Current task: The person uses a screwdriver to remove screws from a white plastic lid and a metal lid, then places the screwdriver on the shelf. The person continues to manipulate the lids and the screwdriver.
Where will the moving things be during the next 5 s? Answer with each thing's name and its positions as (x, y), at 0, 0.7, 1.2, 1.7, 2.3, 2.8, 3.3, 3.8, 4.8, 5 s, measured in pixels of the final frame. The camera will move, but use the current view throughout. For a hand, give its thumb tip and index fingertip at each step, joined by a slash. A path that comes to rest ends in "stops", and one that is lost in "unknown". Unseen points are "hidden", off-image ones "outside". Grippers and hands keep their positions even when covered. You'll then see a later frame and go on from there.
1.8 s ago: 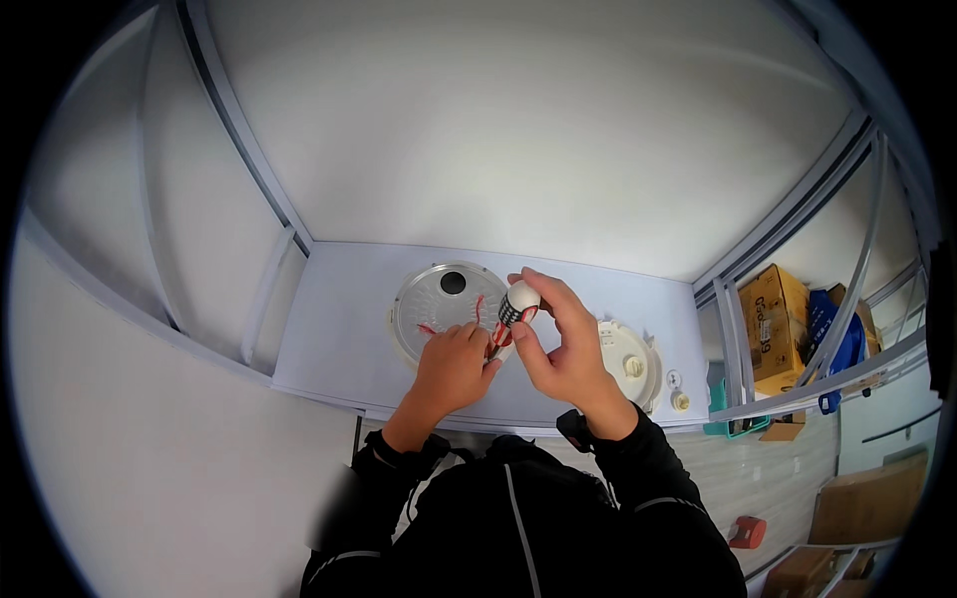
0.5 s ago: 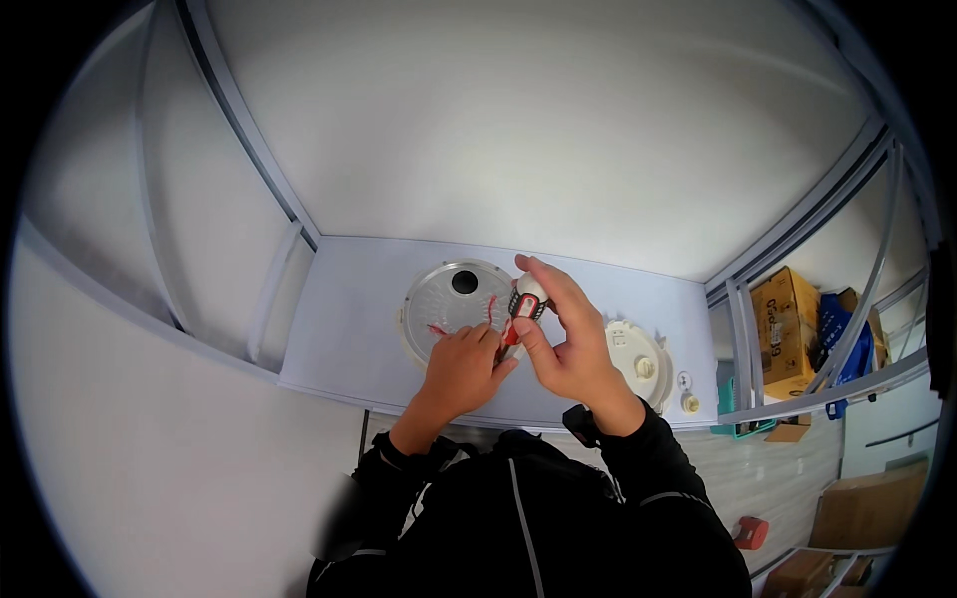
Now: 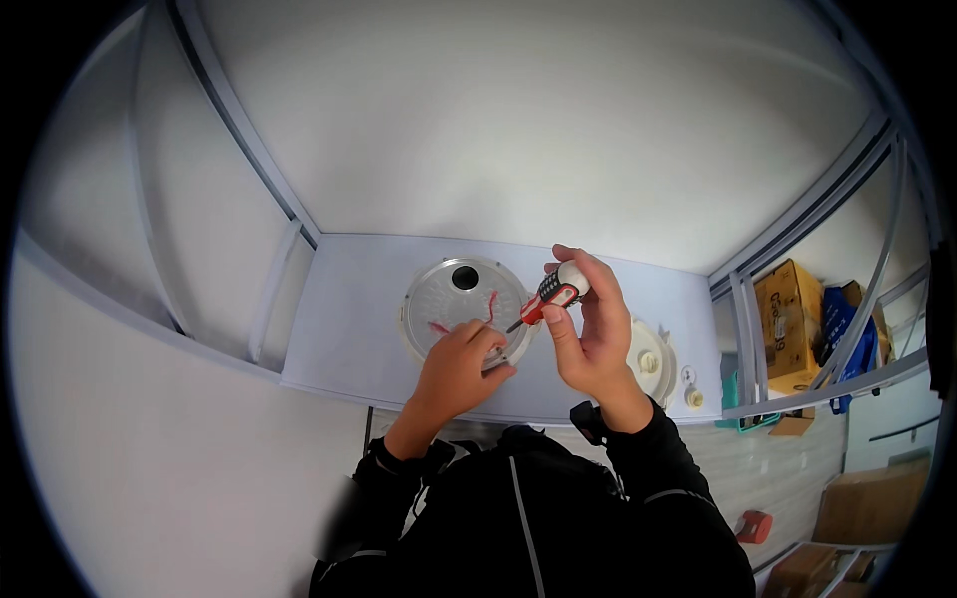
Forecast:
red, black and white screwdriver: (550, 295) (515, 322) (518, 343) (514, 350) (504, 352) (499, 353) (507, 352) (508, 343) (498, 346) (501, 351)
left hand: (508, 371)/(498, 348) (469, 376)/(457, 368) (497, 378)/(481, 370) (496, 379)/(481, 370) (497, 378)/(481, 370) (496, 379)/(480, 370) (493, 380)/(481, 369) (486, 381)/(479, 368) stops
right hand: (547, 308)/(571, 250) (513, 341)/(532, 282) (512, 357)/(528, 302) (505, 362)/(522, 312) (494, 370)/(500, 321) (503, 361)/(501, 314) (507, 357)/(509, 304) (508, 352)/(512, 298) (498, 360)/(497, 310) (493, 364)/(500, 316)

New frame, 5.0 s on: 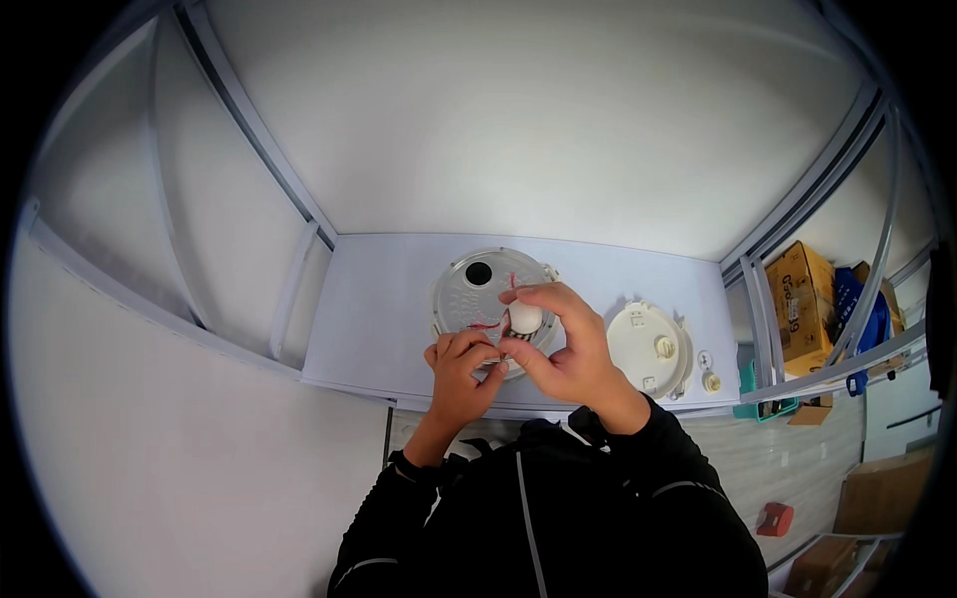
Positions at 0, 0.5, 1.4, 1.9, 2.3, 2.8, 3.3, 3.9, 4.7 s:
red, black and white screwdriver: (519, 327) (517, 323) (518, 328) (515, 329) (516, 340) (521, 334) (554, 306) (573, 320) (624, 351)
round metal lid: (496, 311) (496, 309) (495, 309) (496, 310) (496, 309) (495, 308) (495, 307) (495, 308) (539, 314)
left hand: (503, 367)/(499, 357) (502, 367)/(498, 358) (502, 365)/(499, 352) (503, 365)/(500, 352) (504, 364)/(499, 353) (504, 364)/(496, 358) (494, 354)/(492, 346) (471, 363)/(473, 350) (568, 376)/(562, 361)
right hand: (512, 341)/(516, 293) (515, 339)/(512, 296) (514, 344)/(511, 292) (511, 342)/(509, 291) (523, 350)/(513, 309) (522, 346)/(518, 304) (550, 318)/(571, 272) (566, 328)/(592, 281) (615, 357)/(646, 316)

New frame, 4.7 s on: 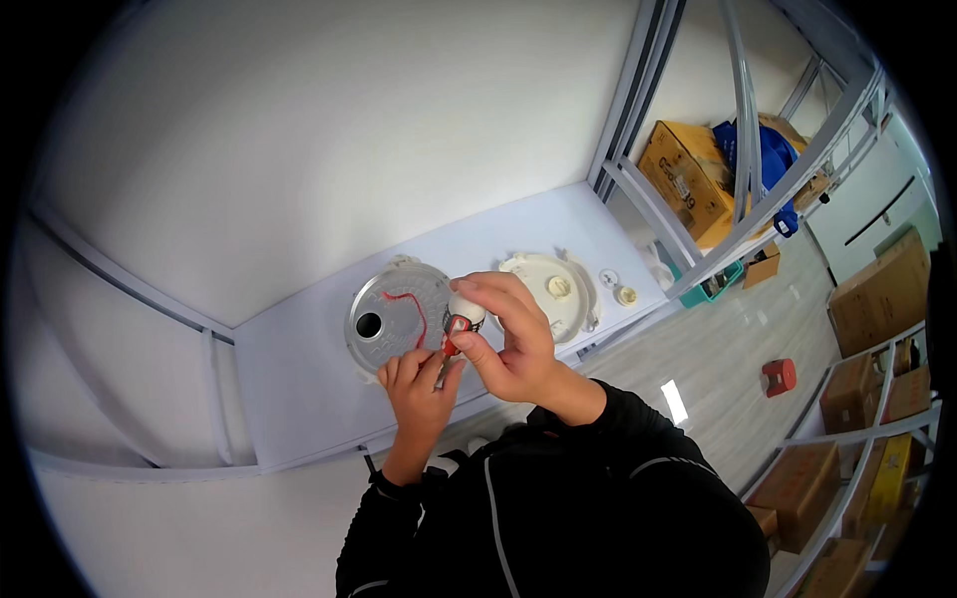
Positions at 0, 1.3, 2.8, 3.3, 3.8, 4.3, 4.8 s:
red, black and white screwdriver: (458, 327) (524, 306) (400, 340) (386, 347) (368, 336) (366, 334) (356, 338)
round metal lid: (404, 321) (428, 313) (433, 310) stops
left hand: (460, 363)/(445, 353) (412, 376)/(400, 362) (412, 364)/(408, 353) (412, 363)/(408, 351) (411, 364)/(407, 352) (409, 364)/(408, 351) (400, 359)/(402, 351)
right hand: (456, 336)/(459, 284) (511, 331)/(530, 261) (394, 355)/(410, 305) (368, 372)/(387, 320) (372, 352)/(361, 300) (369, 347)/(365, 288) (363, 354)/(348, 306)

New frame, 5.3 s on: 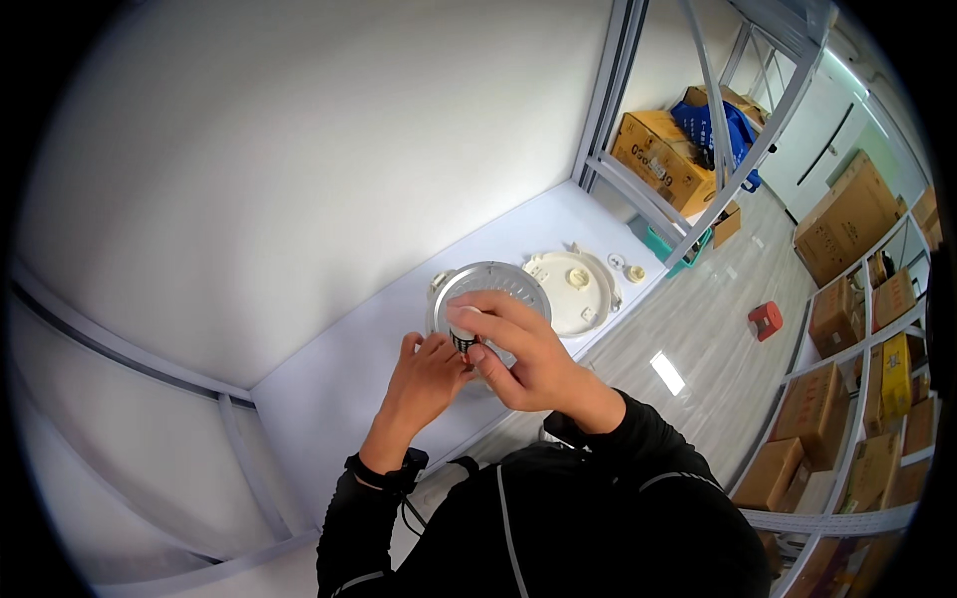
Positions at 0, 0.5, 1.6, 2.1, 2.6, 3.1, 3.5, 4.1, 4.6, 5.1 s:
red, black and white screwdriver: (464, 338) (466, 338) (465, 337) (466, 316) (463, 315) (461, 322) (461, 320) (478, 315) (533, 293) (581, 268)
left hand: (469, 369)/(465, 361) (468, 368)/(464, 360) (470, 370)/(465, 362) (471, 372)/(463, 362) (473, 375)/(461, 366) (476, 373)/(464, 362) (476, 369)/(465, 355) (478, 363)/(466, 351) (492, 354)/(482, 348) (518, 341)/(512, 338)
right hand: (471, 351)/(451, 318) (449, 363)/(442, 318) (458, 351)/(445, 299) (470, 337)/(454, 276) (465, 333)/(453, 273) (466, 334)/(443, 278) (461, 347)/(446, 285) (474, 337)/(462, 273) (533, 303)/(548, 241) (579, 276)/(594, 226)

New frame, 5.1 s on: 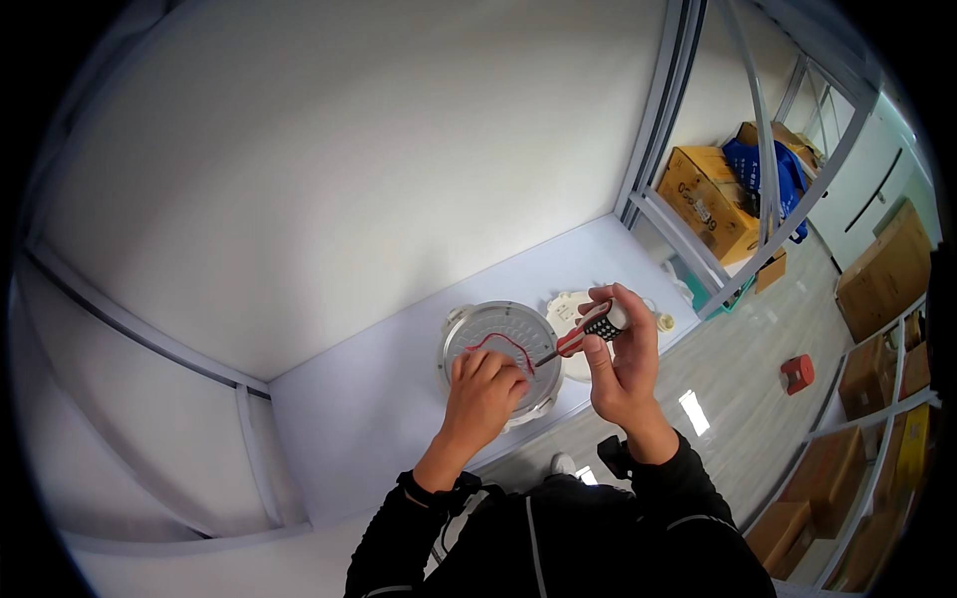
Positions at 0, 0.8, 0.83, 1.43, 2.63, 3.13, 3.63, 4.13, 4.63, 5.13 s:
red, black and white screwdriver: (589, 332) (598, 313) (598, 312) (630, 307) (582, 345) (546, 370) (531, 377) (519, 383) (506, 386) (512, 393)
round metal lid: (501, 360) (516, 362) (518, 362) (542, 347) (532, 358) (512, 363) stops
left hand: (524, 387)/(519, 382) (500, 426)/(486, 406) (503, 426)/(488, 407) (551, 400)/(527, 401) (512, 417)/(499, 399) (513, 413)/(504, 402) stops
right hand: (586, 339)/(609, 288) (596, 323)/(604, 271) (597, 322)/(605, 270) (627, 317)/(638, 267) (584, 361)/(592, 294) (546, 389)/(553, 325) (525, 400)/(529, 344) (509, 415)/(505, 337) (508, 403)/(494, 359) (515, 401)/(503, 359)

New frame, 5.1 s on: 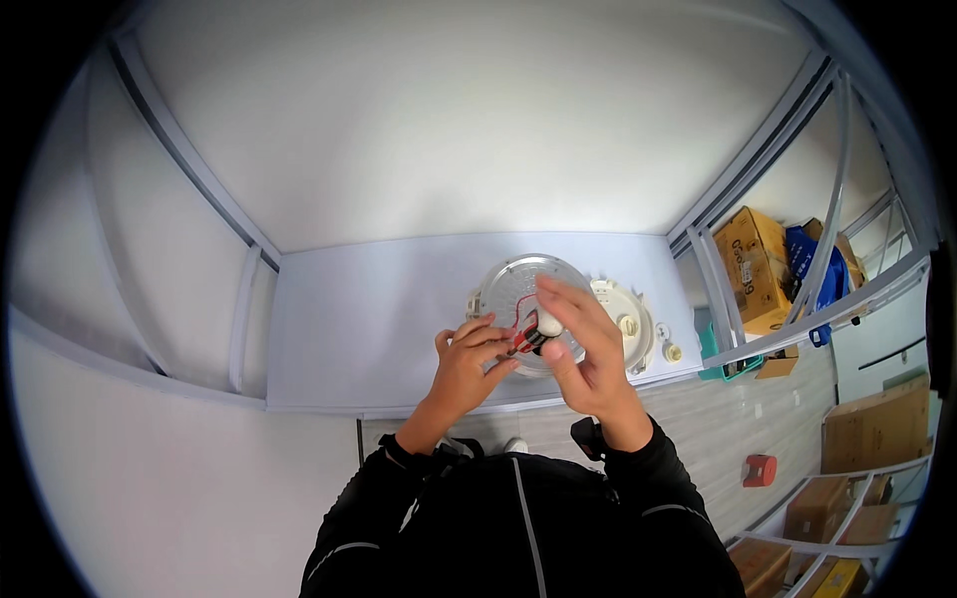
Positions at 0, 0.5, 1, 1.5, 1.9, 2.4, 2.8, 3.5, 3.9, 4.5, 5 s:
red, black and white screwdriver: (534, 333) (540, 335) (540, 328) (543, 327) (540, 323) (539, 328) (533, 324) (547, 311) (554, 310) (601, 311) (545, 340)
thin red wire: (520, 300) (520, 300) (520, 300) (520, 300) (520, 300) (520, 300) (518, 302) (459, 289) (418, 265) stops
left hand: (513, 366)/(509, 352) (513, 365)/(510, 352) (514, 366)/(509, 352) (512, 365)/(509, 349) (513, 367)/(510, 349) (513, 366)/(508, 350) (511, 365)/(507, 349) (499, 360)/(497, 350) (501, 355)/(496, 348) (498, 333)/(497, 328) (435, 322)/(429, 314)
right hand: (531, 343)/(540, 296) (535, 341)/(543, 301) (539, 340)/(547, 300) (538, 338)/(544, 295) (537, 336)/(543, 292) (539, 339)/(547, 292) (528, 343)/(540, 292) (545, 322)/(558, 273) (564, 317)/(570, 270) (602, 315)/(618, 272) (543, 335)/(537, 291)

